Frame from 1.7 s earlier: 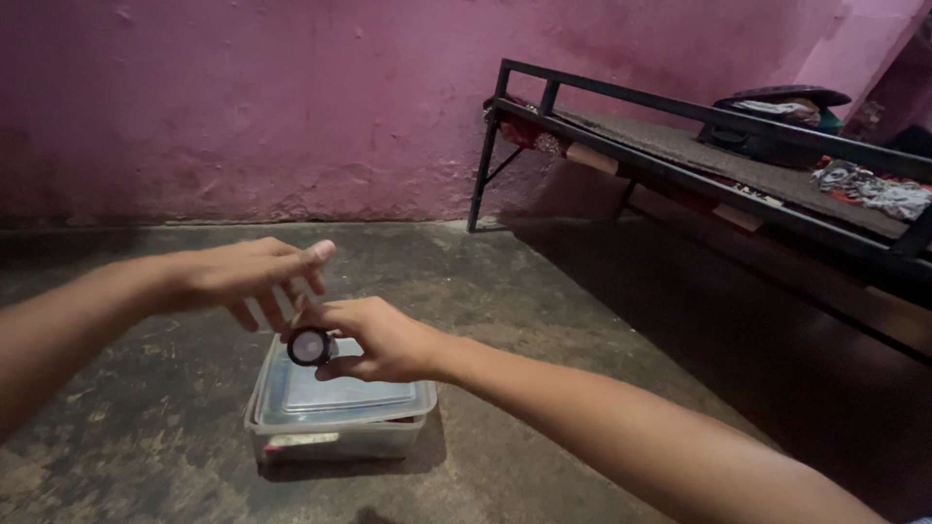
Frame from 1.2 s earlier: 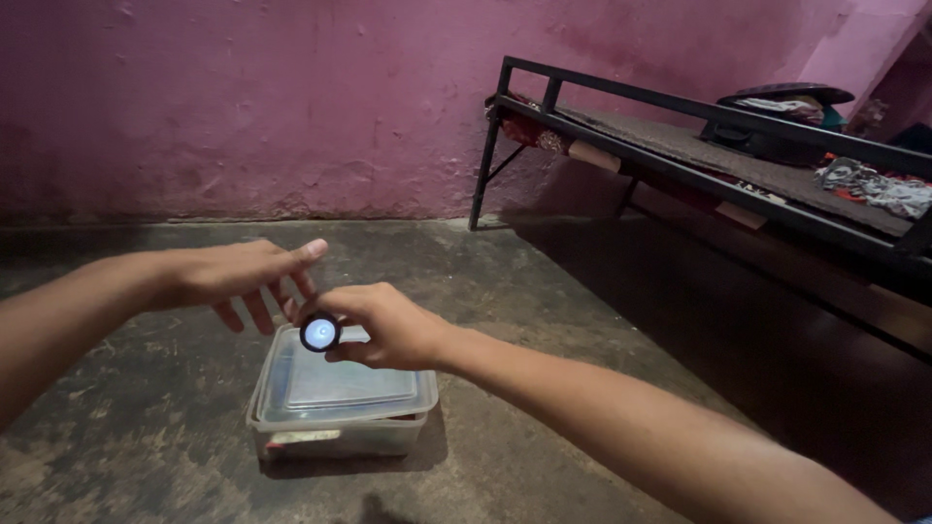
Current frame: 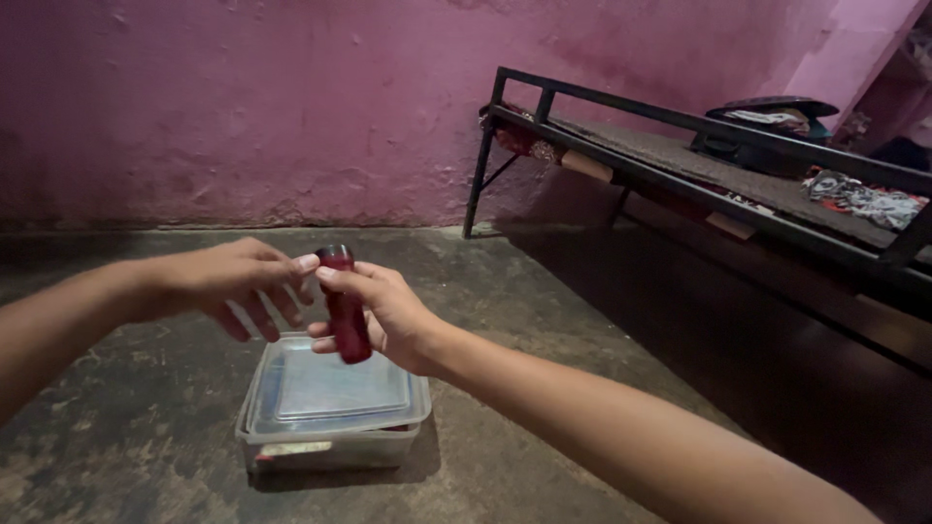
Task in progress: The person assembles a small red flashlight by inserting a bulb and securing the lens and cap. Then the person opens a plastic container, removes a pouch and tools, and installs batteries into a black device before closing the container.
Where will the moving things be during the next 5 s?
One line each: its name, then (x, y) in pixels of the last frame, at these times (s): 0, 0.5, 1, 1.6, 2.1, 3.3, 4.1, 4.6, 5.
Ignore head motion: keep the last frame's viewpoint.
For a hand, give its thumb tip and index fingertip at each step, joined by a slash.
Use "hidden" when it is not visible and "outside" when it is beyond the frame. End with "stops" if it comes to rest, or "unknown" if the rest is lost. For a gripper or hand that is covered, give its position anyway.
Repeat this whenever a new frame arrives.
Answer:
small red flashlight: (345, 304) (323, 272) (352, 285) (346, 262) (393, 281) (318, 250) (394, 273) (393, 293) (472, 371)
left hand: (318, 259)/(297, 298) (308, 300)/(331, 265) (346, 295)/(330, 298) (351, 279)/(342, 257) (381, 285)/(387, 249) (314, 222)/(316, 242) (390, 295)/(396, 255) (387, 318)/(390, 276) (316, 431)/(330, 391)
right hand: (323, 272)/(312, 275) (355, 312)/(343, 219) (371, 300)/(359, 205) (362, 294)/(360, 261) (354, 273)/(364, 251) (350, 310)/(319, 286) (372, 295)/(358, 261) (382, 332)/(370, 299) (503, 393)/(488, 378)

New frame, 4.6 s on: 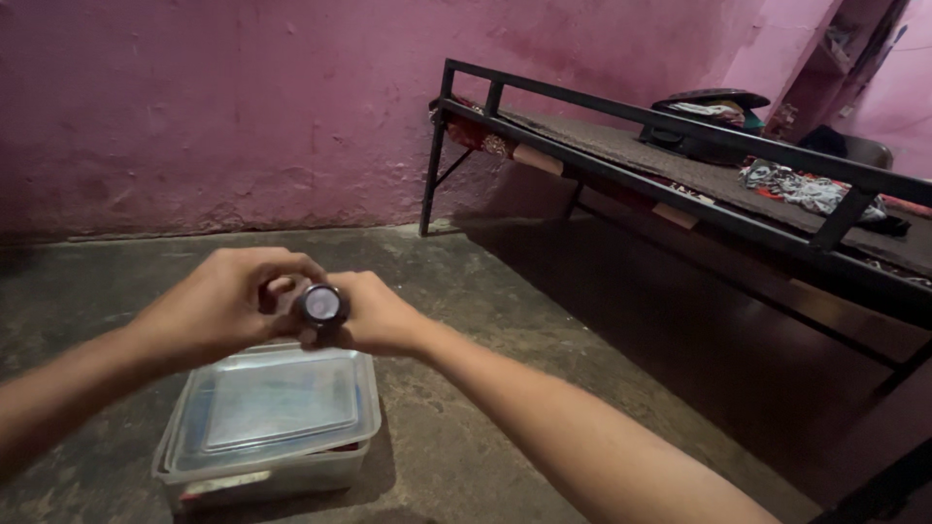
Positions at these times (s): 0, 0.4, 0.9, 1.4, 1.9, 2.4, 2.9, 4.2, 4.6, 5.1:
small red flashlight: (322, 306) (418, 380) (385, 389) (354, 332) (362, 341) (379, 319) (380, 285) (243, 403) (243, 408) (234, 411)
clear plastic lid: (274, 406) (274, 406) (274, 406) (274, 406) (274, 406) (271, 397) (251, 359) outside outside outside
left hand: (313, 335)/(317, 287) (241, 462)/(261, 413) (294, 461)/(295, 435) (293, 424)/(297, 423) (282, 440)/(282, 425) (366, 433)/(360, 421) (333, 355)/(335, 333) outside outside outside
right hand: (311, 349)/(296, 313) (450, 401)/(435, 386) (402, 418)/(408, 408) (347, 363)/(361, 363) (366, 360)/(377, 362) (371, 317)/(376, 329) (375, 295)/(383, 302) (235, 413)/(240, 410) (254, 409)/(265, 384) outside

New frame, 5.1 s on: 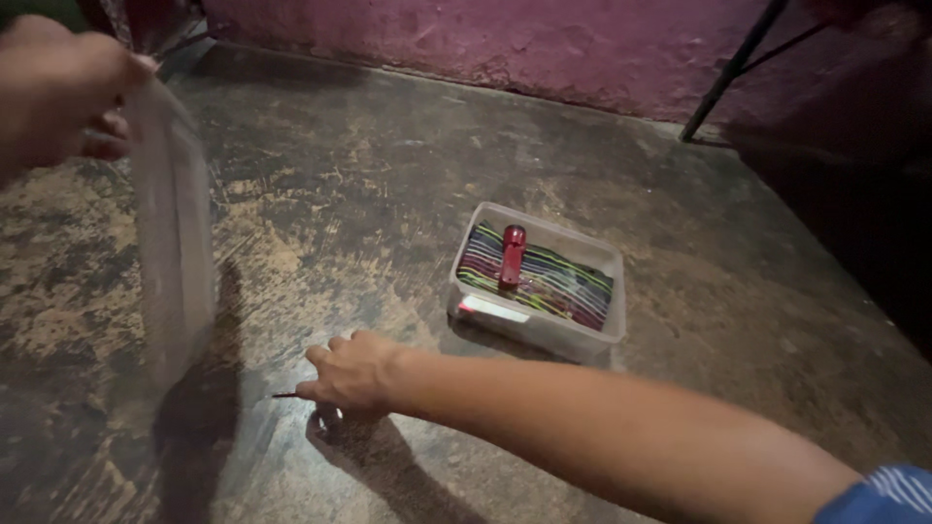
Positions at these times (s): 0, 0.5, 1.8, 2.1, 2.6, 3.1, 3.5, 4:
small red flashlight: (511, 258) (511, 258) (511, 258) (511, 258) (511, 258) (511, 258) (511, 258) (478, 336)
clear plastic lid: (172, 233) (262, 231) (266, 228) (282, 282) (350, 302) stops
clear plastic container: (537, 287) (537, 287) (537, 287) (537, 287) (537, 287) (513, 288) (496, 334) (504, 348)
small orange screwdriver: (296, 394) (333, 395) hidden (612, 217) (624, 215) (603, 246) (575, 313) hidden
left hand: (146, 62)/(146, 93) (252, 114)/(225, 118) (334, 259)/(342, 260) (348, 291)/(352, 289) (465, 263)/(472, 251) (506, 312)/(505, 311) (510, 387)/(503, 377) (480, 336)/(449, 349)
right hand: (331, 410)/(308, 394) (377, 411)/(373, 407) (571, 192)/(567, 191) (610, 190)/(608, 199) (616, 221)/(619, 212) (614, 245)/(608, 215) (597, 356)/(571, 317) (626, 457)/(570, 428)

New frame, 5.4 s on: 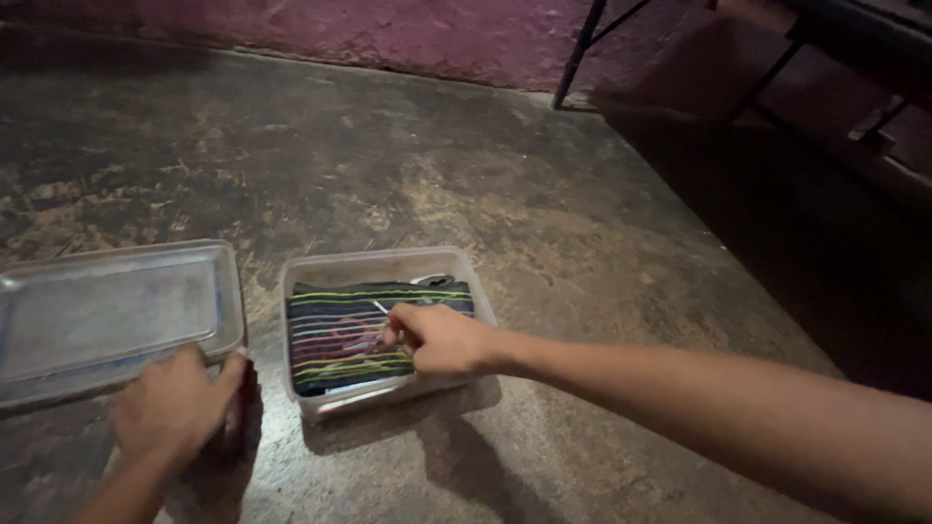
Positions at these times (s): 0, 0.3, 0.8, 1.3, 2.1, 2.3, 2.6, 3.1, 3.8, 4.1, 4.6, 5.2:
striped zip pouch: (371, 335) (382, 336) (387, 336) (377, 342) (438, 459) (439, 429) (445, 423) (445, 403) stops
small orange screwdriver: (387, 313) (412, 285) (392, 282) (376, 313) (442, 431) (445, 401) (452, 394) hidden hidden hidden hidden hidden
left hand: (242, 357)/(203, 367) (296, 286)/(278, 297) (299, 306)/(285, 302) (252, 307)/(262, 326) (324, 332)/(297, 289) (342, 346)/(327, 316) (341, 353)/(333, 312) (323, 341)/(326, 309) (293, 314)/(281, 312) (291, 311)/(283, 314) (298, 314)/(273, 312) (334, 357)/(341, 340)
right hand: (413, 346)/(391, 336) (430, 320)/(414, 300) (394, 321)/(403, 293) (400, 347)/(379, 314) (473, 426)/(459, 414) (475, 391)/(466, 385) (462, 402)/(472, 374) (426, 344)/(413, 337) (404, 363)/(400, 359) (360, 382)/(357, 367) (370, 368)/(369, 356) (396, 363)/(403, 355)

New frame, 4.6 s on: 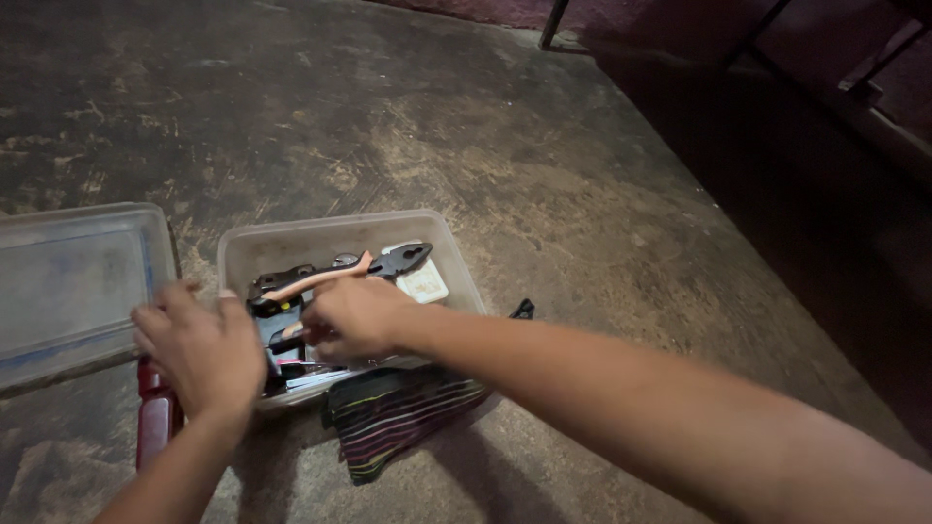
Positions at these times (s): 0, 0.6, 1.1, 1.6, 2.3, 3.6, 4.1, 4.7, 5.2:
striped zip pouch: (412, 410) (412, 410) (412, 410) (412, 410) (412, 410) (412, 410) (417, 416) (420, 400) (413, 377)
pliers with peach handles: (357, 274) (354, 276) (350, 280) (356, 280) (364, 280) (362, 286) (375, 285) (359, 261) (359, 261)
black battery-powered device: (277, 344) hidden hidden hidden hidden hidden (298, 345) (253, 320) (261, 301)
left hand: (231, 297)/(199, 294) (280, 347)/(288, 326) (280, 349)/(275, 298) (277, 345)/(278, 313) (286, 350)/(281, 333) (291, 329)/(261, 281) (314, 329)/(286, 281) (286, 286)/(272, 298) (267, 314)/(250, 284)
right hand: (325, 358)/(324, 342) (357, 349)/(365, 337) (392, 327)/(389, 324) (398, 327)/(385, 321) (395, 347)/(393, 338) (437, 431)/(408, 351) (443, 431)/(407, 348) (426, 362)/(408, 350) (417, 339)/(399, 324)

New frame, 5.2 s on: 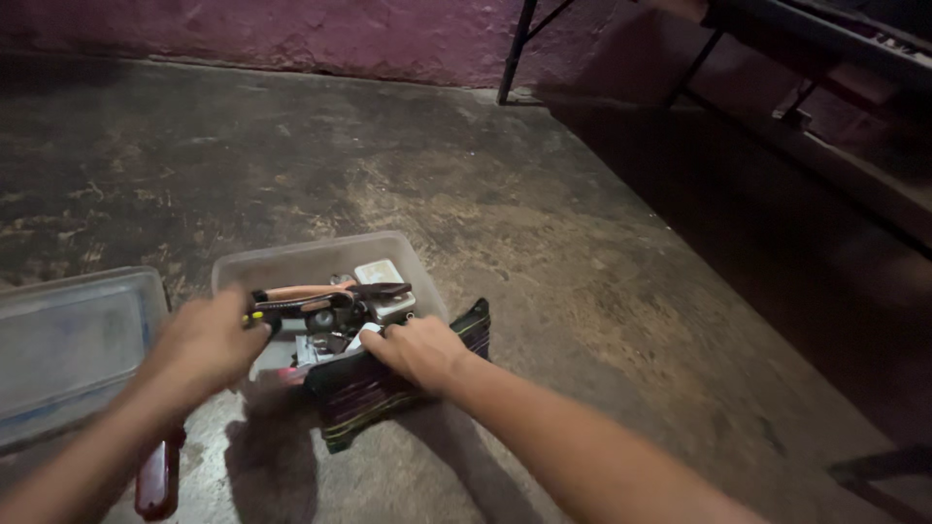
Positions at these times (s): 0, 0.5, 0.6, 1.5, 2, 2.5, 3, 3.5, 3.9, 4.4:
small red flashlight: (159, 469) (159, 469) (159, 469) (159, 469) (169, 415) (230, 353) (283, 301) (271, 305) (280, 315) (280, 315)
striped zip pouch: (390, 381) (385, 367) (387, 366) (390, 356) (396, 348) stops
black battery-powered device: (256, 323) (215, 312) (205, 321) (129, 339) (84, 325) (130, 352) (219, 416) (269, 418) stops
left hand: (262, 334)/(248, 312) (213, 298)/(225, 298) (186, 302)/(208, 305) (76, 374)/(92, 337) (48, 362)/(36, 325) (88, 379)/(99, 346) (167, 438)/(191, 418) (234, 427)/(224, 418) (289, 481)/(218, 402) (264, 489)/(251, 368)
right hand: (393, 350)/(377, 339) (385, 336)/(371, 326) (385, 336)/(371, 326) (339, 369)/(321, 311) (158, 471)/(168, 419) (227, 397)/(218, 356) (298, 315)/(295, 303) (286, 325)/(281, 296) (303, 465)/(285, 408) (284, 472)/(281, 404)

